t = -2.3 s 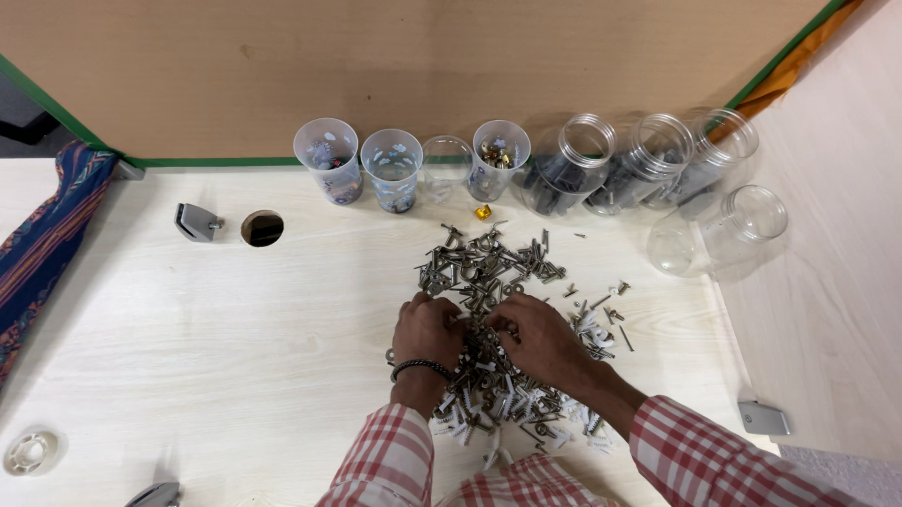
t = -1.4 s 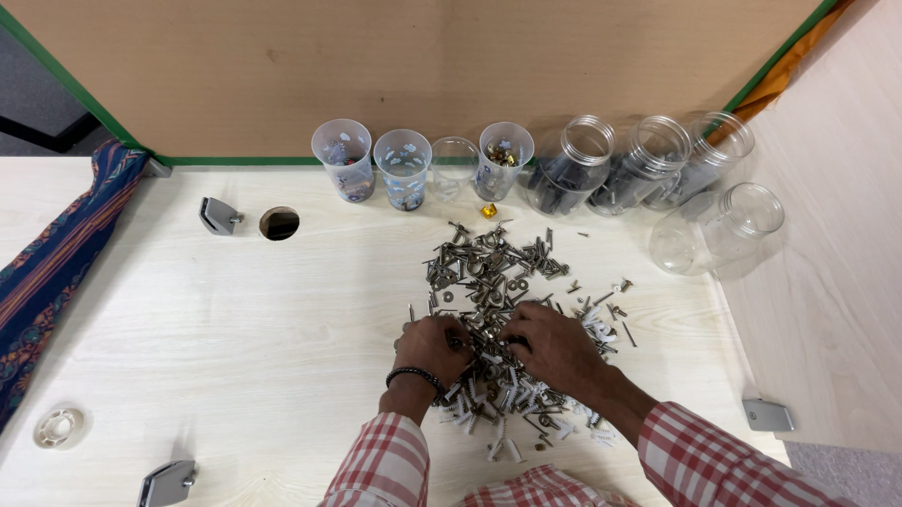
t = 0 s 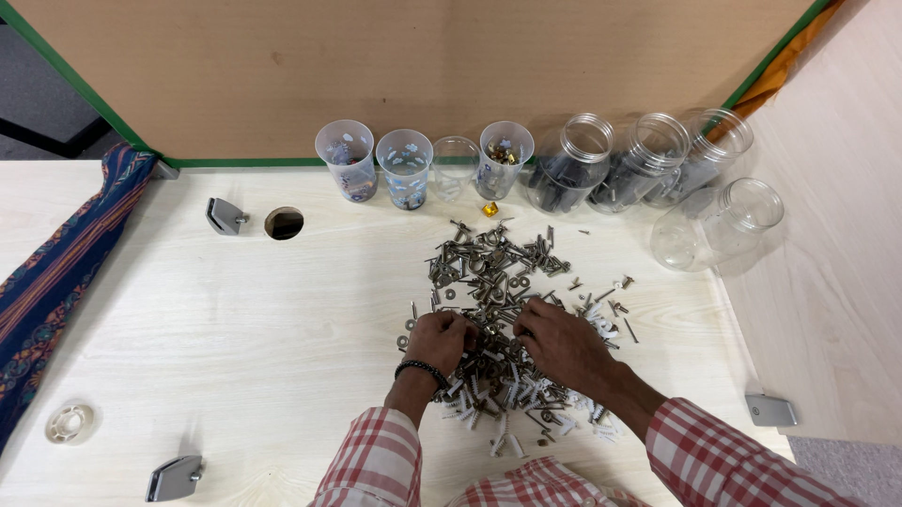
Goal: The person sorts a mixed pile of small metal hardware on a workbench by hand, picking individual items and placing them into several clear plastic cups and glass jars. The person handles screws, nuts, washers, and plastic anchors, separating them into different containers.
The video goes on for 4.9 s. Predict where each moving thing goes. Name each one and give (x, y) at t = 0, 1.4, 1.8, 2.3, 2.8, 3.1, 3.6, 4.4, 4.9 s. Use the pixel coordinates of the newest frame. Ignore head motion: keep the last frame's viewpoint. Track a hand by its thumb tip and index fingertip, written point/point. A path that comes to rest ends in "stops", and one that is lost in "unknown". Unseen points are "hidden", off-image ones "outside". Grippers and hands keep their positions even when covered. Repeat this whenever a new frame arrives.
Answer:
small bunch of white plastic anchors: hidden hidden hidden hidden (528, 300) (524, 314) (511, 243) (454, 189) (454, 189)
left hand: (465, 323)/(475, 334) (496, 315)/(485, 325) (496, 304)/(506, 318) (521, 294)/(525, 281) (531, 291)/(541, 280) (527, 283)/(532, 274) (456, 247)/(458, 249) (415, 278)/(418, 258) (420, 316)/(428, 288)
right hand: (524, 340)/(524, 334) (527, 350)/(527, 339) (530, 328)/(538, 321) (564, 318)/(553, 315) (544, 298)/(530, 296) (535, 297)/(521, 293) (520, 206)/(503, 211) (512, 123)/(469, 149) (478, 302)/(474, 295)

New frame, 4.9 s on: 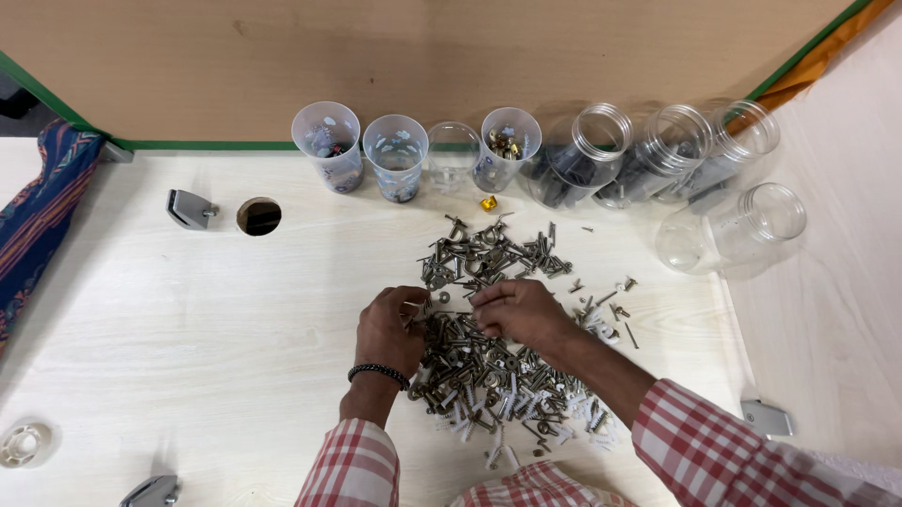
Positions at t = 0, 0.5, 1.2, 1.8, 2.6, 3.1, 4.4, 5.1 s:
white plastic anchor: hidden hidden (517, 434) (546, 393) (538, 352) (521, 290) hidden hidden
white plastic anchor: hidden hidden hidden hidden (486, 393) (487, 316) (455, 171) hidden
left hand: (417, 329)/(426, 299) (429, 399)/(416, 369) (466, 438)/(463, 422) (467, 443)/(464, 432) (488, 399)/(480, 392) (491, 328)/(487, 313) (458, 176)/(451, 172) (456, 235)/(452, 229)
right hand: (481, 315)/(475, 306) (503, 407)/(510, 384) (533, 451)/(511, 425) (539, 403)/(538, 386) (539, 357)/(534, 351) (523, 300)/(516, 287) (506, 183)/(490, 163) (527, 241)/(515, 229)

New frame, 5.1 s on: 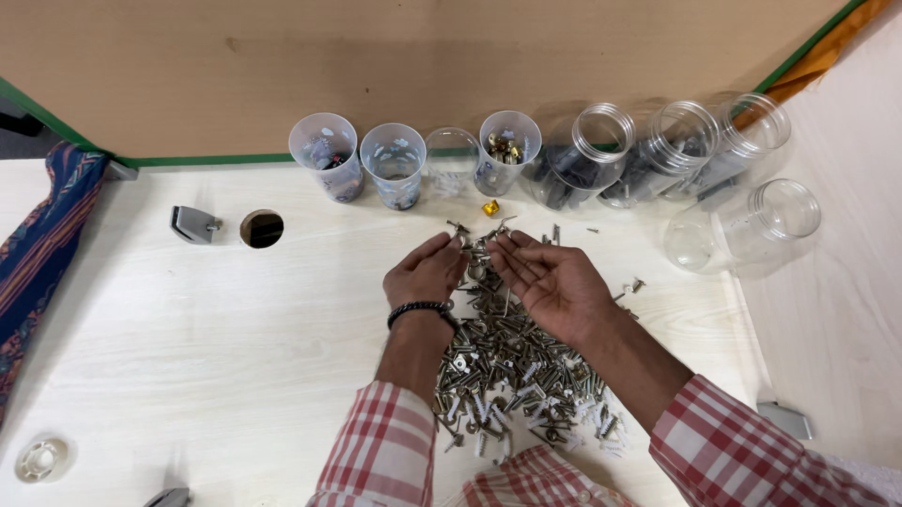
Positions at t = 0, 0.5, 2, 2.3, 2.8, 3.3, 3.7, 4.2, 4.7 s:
white plastic anchor: hidden hidden hidden (508, 434) (531, 388) (523, 338) (497, 251) (461, 160) hidden
white plastic anchor: hidden hidden hidden hidden hidden (489, 367) (461, 249) (449, 162) (445, 134)
left hand: (453, 245)/(449, 239) (439, 416)/(428, 403) (481, 459)/(475, 446) (483, 457)/(491, 444) (475, 441)/(485, 432) (490, 376)/(485, 364) (470, 255)/(467, 249) (458, 164)/(446, 166) (451, 132)/(435, 136)
right hand: (525, 250)/(513, 237) (501, 384)/(499, 372) (509, 450)/(504, 432) (511, 440)/(509, 425) (523, 401)/(528, 392) (525, 335)/(517, 337) (496, 256)/(488, 255) (471, 158)/(464, 163) (479, 152)/(474, 123)

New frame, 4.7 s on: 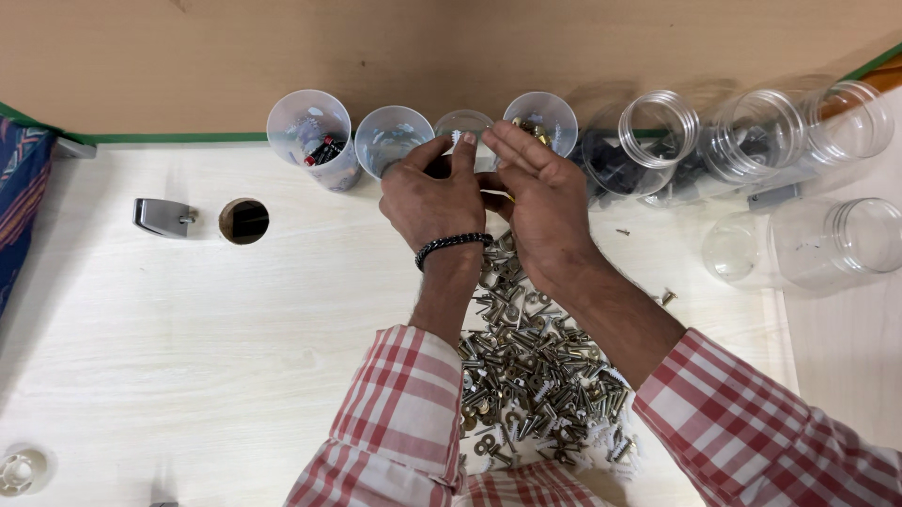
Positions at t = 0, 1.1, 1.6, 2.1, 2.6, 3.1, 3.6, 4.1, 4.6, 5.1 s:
metal washer: hidden hidden hidden hidden (482, 403) (502, 394) (486, 365) (450, 249) (401, 152) hidden
left hand: (466, 137)/(445, 140) (447, 451)/(440, 406) (444, 450)/(440, 410) (449, 445)/(445, 408) (450, 449)/(453, 410) (492, 403)/(492, 391) (473, 370)/(478, 357) (447, 291)/(451, 280) (422, 227)/(425, 214) (424, 237)/(427, 227)
right hand: (501, 164)/(495, 122) (486, 433)/(487, 410) (475, 436)/(484, 416) (470, 436)/(476, 421) (485, 422)/(485, 407) (507, 411)/(498, 397) (499, 370)/(490, 363) (456, 263)/(454, 258) (408, 164)/(404, 160) (410, 179)/(405, 145)

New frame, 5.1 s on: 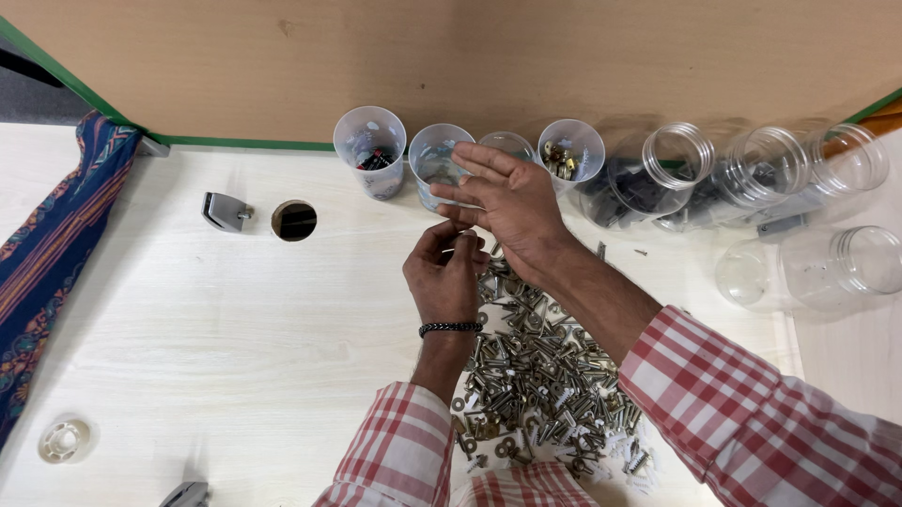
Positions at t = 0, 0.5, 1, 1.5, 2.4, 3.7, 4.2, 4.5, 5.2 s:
pair of white plastic anchors: hidden hidden hidden hidden hidden hidden (604, 410) (591, 334) (535, 159)
white plastic anchor: hidden hidden hidden hidden hidden hidden (582, 392) (555, 329) (507, 226)
left hand: (469, 234)/(470, 226) (501, 287)/(500, 278) (568, 433)/(555, 400) (584, 447)/(584, 425) (605, 462)/(607, 456) (599, 449)/(598, 444) (581, 405)/(581, 384) (560, 337)/(558, 313) (513, 228)/(500, 221)
right hand: (465, 179)/(460, 150) (535, 255)/(522, 241) (582, 386)/(573, 370) (671, 420)/(663, 403) (661, 484)/(652, 468) (651, 468)/(655, 463) (616, 411)/(604, 402) (603, 337)/(587, 329) (550, 164)/(544, 159)

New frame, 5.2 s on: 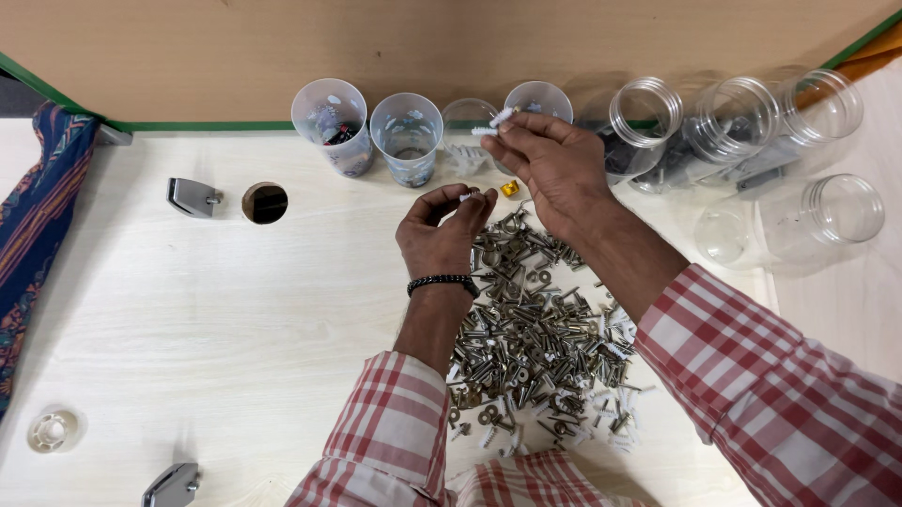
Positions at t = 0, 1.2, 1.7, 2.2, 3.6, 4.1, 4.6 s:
white plastic anchor: hidden hidden hidden hidden (645, 427) (614, 381) (537, 255)
white plastic anchor: hidden hidden hidden hidden hidden (577, 374) (497, 266)
left hand: (475, 197)/(463, 191) (505, 125)/(485, 103) (592, 393)/(586, 378) (551, 440)/(552, 420) (605, 444)/(608, 433) (578, 381)/(574, 368) (499, 271)/(502, 262)
right hand: (508, 128)/(503, 124) (628, 273)/(614, 270) (615, 391)/(610, 380) (639, 473)/(622, 424) (645, 444)/(654, 428) (612, 402)/(616, 386) (544, 272)/(538, 261)

